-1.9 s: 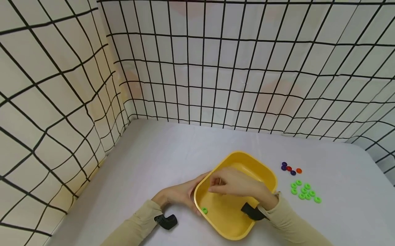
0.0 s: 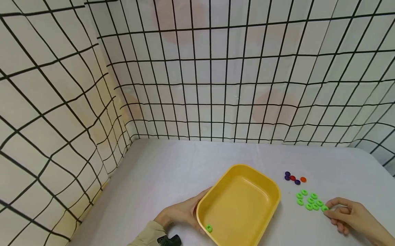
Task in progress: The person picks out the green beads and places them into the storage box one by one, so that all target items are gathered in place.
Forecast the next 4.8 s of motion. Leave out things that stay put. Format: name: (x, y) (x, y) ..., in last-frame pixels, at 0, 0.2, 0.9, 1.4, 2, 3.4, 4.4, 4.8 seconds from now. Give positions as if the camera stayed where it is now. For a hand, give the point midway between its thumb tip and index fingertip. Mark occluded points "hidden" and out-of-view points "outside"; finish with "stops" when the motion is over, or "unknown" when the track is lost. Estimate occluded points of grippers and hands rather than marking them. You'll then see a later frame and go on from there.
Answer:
green ring bead: (325, 208) (325, 209) (326, 209) (309, 188) (207, 198) (214, 226) stops
right hand: (325, 208) (326, 210) (328, 211) (311, 189) (213, 199) (216, 217) (315, 191) (318, 201)

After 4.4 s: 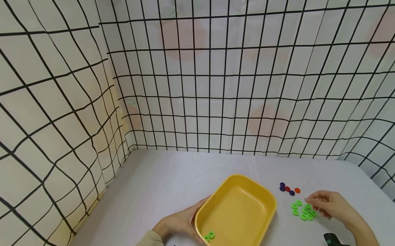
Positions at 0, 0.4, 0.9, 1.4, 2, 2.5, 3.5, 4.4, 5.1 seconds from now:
green ring bead: (313, 213) (312, 213) (310, 212) (310, 211) (310, 210) (300, 191) hidden hidden hidden
right hand: (308, 200) (311, 210) (312, 211) (313, 210) (312, 210) (299, 188) (213, 232) (214, 235) (242, 191)

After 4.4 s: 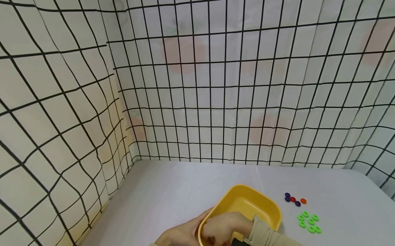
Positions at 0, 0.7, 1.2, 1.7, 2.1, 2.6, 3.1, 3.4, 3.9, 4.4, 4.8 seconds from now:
green ring bead: (311, 221) (311, 221) (311, 221) (311, 221) (310, 221) (304, 215) (288, 198) (249, 194) (226, 245) hidden hidden
right hand: outside (245, 200) (308, 212) (313, 218) (311, 219) (306, 216) (290, 195) (251, 193) (225, 241) outside outside

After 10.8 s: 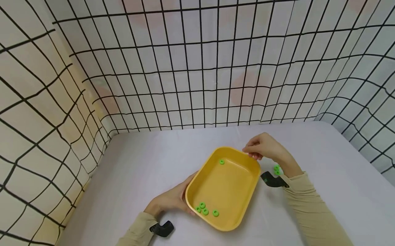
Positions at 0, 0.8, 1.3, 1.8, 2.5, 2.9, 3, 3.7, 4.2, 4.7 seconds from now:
green ring bead: (281, 167) (281, 167) (278, 164) (277, 164) (276, 163) (273, 149) (264, 144) (213, 172) (213, 177) (214, 176)
right hand: (248, 151) (281, 156) (282, 161) (281, 161) (280, 161) (275, 149) (265, 145) (217, 169) (217, 176) (225, 160)

